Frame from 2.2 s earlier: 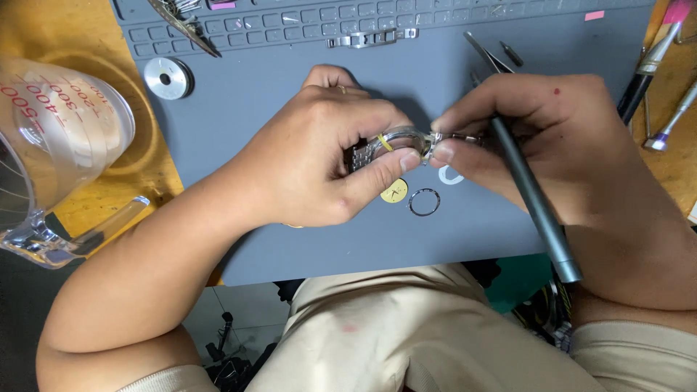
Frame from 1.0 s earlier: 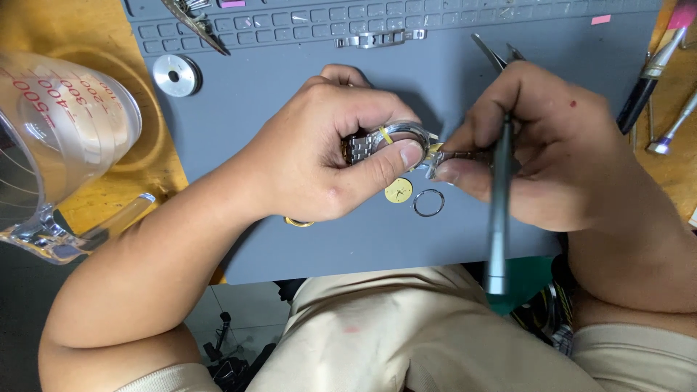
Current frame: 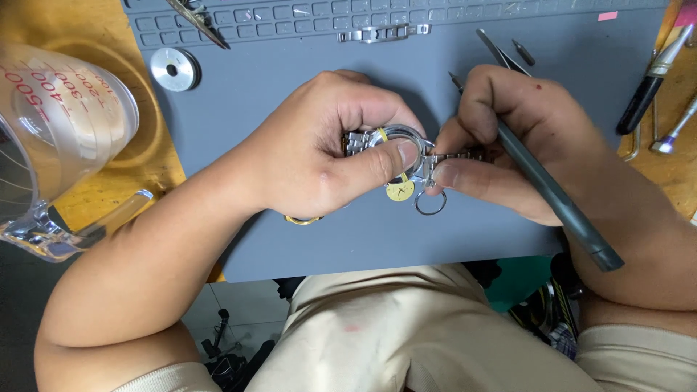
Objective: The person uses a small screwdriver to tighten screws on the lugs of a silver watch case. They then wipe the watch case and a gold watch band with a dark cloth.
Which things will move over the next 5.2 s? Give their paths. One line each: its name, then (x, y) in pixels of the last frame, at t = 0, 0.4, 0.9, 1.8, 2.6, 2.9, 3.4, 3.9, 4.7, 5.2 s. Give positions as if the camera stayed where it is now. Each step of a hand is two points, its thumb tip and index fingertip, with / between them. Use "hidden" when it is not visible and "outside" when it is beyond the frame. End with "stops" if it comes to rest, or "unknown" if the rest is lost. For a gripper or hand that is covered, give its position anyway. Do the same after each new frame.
silver watch case with metal bracelet: (399, 148) (401, 147) (402, 147) (401, 148) (403, 150) (405, 149) (404, 151) (409, 153) (403, 163) (408, 155)
dark gray pen-style screwdriver: (542, 180) (541, 180) (526, 189) (518, 190) (514, 188) (509, 183) (506, 181) (512, 183) (518, 200) (504, 178)
left hand: (419, 149)/(421, 168) (419, 148)/(422, 164) (419, 148)/(422, 164) (417, 149)/(419, 164) (416, 159)/(420, 156) (417, 155)/(417, 150) (416, 158)/(419, 148) (423, 163)/(423, 151) (412, 176)/(420, 168) (415, 155)/(414, 151)
right hand: (442, 175)/(491, 142) (436, 166)/(497, 140) (437, 174)/(496, 149) (435, 170)/(491, 150) (435, 159)/(494, 152) (441, 154)/(491, 148) (442, 149)/(484, 145) (446, 157)/(485, 151) (446, 172)/(492, 165) (440, 160)/(485, 146)

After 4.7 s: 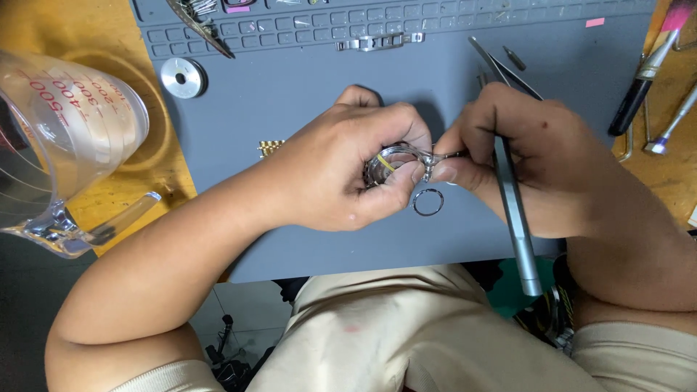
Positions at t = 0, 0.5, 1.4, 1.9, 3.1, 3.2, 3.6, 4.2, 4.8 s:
silver watch case with metal bracelet: (400, 161) (404, 154) (414, 133) (420, 137) (418, 143) (416, 144) (418, 147) (391, 128) (410, 157)
dark gray pen-style screwdriver: (510, 196) (496, 175) (503, 165) (513, 183) (522, 180) (514, 184) (525, 174) (694, 179) (599, 192)
left hand: (408, 173)/(415, 165) (410, 153)/(409, 149) (416, 139)/(415, 130) (425, 143)/(420, 135) (424, 149)/(427, 138) (423, 151)/(423, 138) (419, 153)/(418, 143) (409, 126)/(411, 130) (409, 132)/(413, 162)
right hand: (441, 170)/(485, 163) (436, 159)/(478, 145) (441, 133)/(497, 134) (447, 140)/(504, 163) (448, 124)/(501, 145) (466, 144)/(502, 148) (455, 140)/(521, 147) outside/(651, 95) (538, 208)/(519, 168)

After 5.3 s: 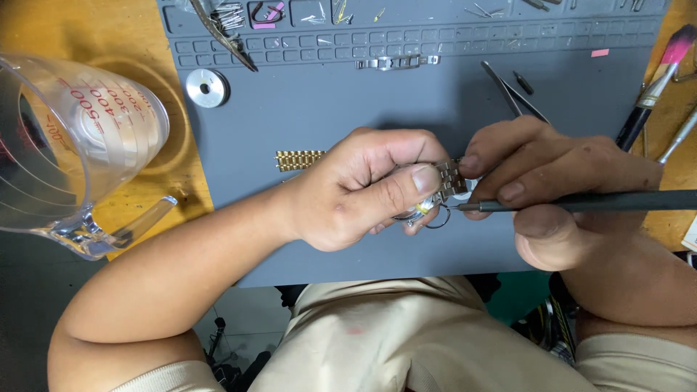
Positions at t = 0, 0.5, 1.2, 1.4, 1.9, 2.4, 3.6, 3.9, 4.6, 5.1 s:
dark gray pen-style screwdriver: (594, 203) (600, 191) (592, 191) (593, 193) (593, 205) (589, 230) (591, 243) (591, 232) (588, 215) (585, 213)
left hand: (432, 177)/(428, 208) (439, 178)/(431, 207) (440, 186)/(428, 215) (440, 186)/(428, 215) (439, 183)/(431, 212) (438, 172)/(432, 201) (435, 163)/(427, 198) (434, 169)/(426, 201) stops
right hand: (526, 217)/(508, 199) (520, 206)/(511, 188) (522, 210)/(510, 193) (521, 209)/(508, 194) (519, 211)/(502, 190) (490, 205)/(477, 197) (481, 182)/(492, 195) (493, 194)/(495, 191) (506, 205)/(503, 195) (506, 204)/(505, 196)

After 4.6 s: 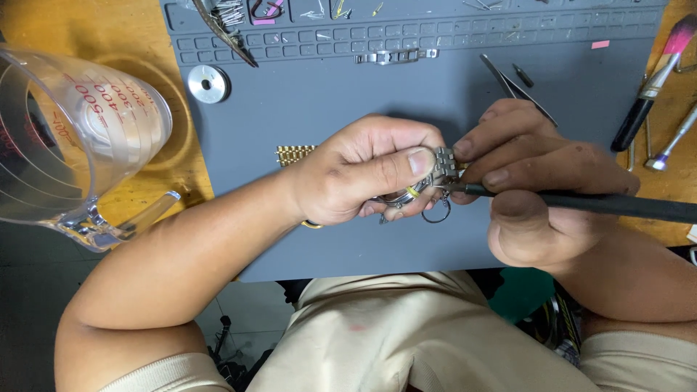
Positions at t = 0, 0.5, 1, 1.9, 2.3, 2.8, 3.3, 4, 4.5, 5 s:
silver watch case with metal bracelet: (425, 182) (424, 181) (424, 185) (417, 180) (412, 190) (410, 188) (428, 186) (423, 181) (421, 189) (425, 187)
dark gray pen-style screwdriver: (583, 203) (579, 201) (581, 194) (572, 212) (562, 222) (591, 215) (531, 206) (527, 204) (511, 226) (498, 227)
left hand: (427, 161)/(429, 196) (427, 161)/(425, 196) (431, 164)/(424, 200) (428, 158)/(412, 193) (423, 167)/(418, 209) (422, 166)/(405, 200) (431, 167)/(416, 202) (436, 178)/(411, 201) (426, 193)/(424, 193) (426, 194)/(420, 191)
right hand: (501, 193)/(499, 184) (501, 193)/(500, 185) (502, 179)/(501, 182) (474, 180)/(491, 183) (487, 199)/(484, 199) (575, 209)/(521, 198) (436, 185)/(449, 151) (445, 189)/(452, 161) (450, 199)/(449, 173) (463, 185)/(450, 190)

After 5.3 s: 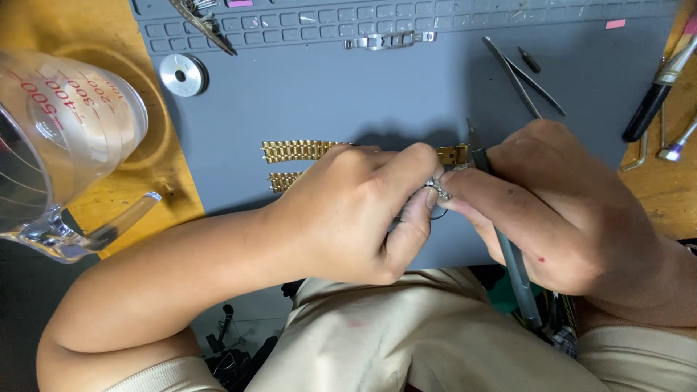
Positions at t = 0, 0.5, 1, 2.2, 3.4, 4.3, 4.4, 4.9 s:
silver watch case with metal bracelet: (428, 188) (426, 187) (431, 195) (429, 196) (411, 191) (414, 198) stops
dark gray pen-style screwdriver: (507, 240) (504, 235) (504, 240) (485, 215) (583, 227) (581, 215) (582, 214) (598, 233)
left hand: (424, 197)/(417, 192) (395, 205)/(409, 187) (400, 215)/(424, 186) (416, 196)/(416, 193) (408, 189)/(419, 192) (417, 200)/(427, 197) (416, 202)/(427, 197) (422, 204)/(434, 213)
right hand: (461, 202)/(450, 182) (466, 179)/(461, 180) (473, 176)/(456, 183) (450, 185)/(441, 174) (522, 219)/(499, 205) (540, 223)/(506, 207) (537, 226)/(503, 208) (556, 227)/(510, 218)

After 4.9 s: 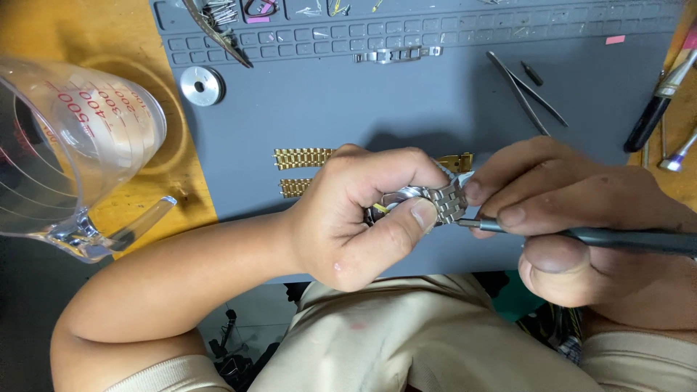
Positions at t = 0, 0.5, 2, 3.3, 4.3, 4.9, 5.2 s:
silver watch case with metal bracelet: (419, 201) (422, 198) (430, 179) (428, 193) (451, 202) (444, 194) (449, 188)
dark gray pen-style screwdriver: (594, 236) (598, 259) (559, 299) (515, 222) (534, 210) (526, 209) (545, 205)
left hand: (426, 207)/(438, 216) (427, 202)/(436, 200) (423, 183)/(434, 174) (393, 206)/(427, 176) (399, 230)/(436, 189) (404, 194)/(442, 178) (437, 194)/(459, 174)
right hand: (554, 230)/(510, 221) (568, 263)/(542, 231) (478, 233)/(479, 208) (445, 193)/(455, 192) (474, 222)/(476, 227) (458, 191)/(474, 193) (466, 185)/(485, 164)

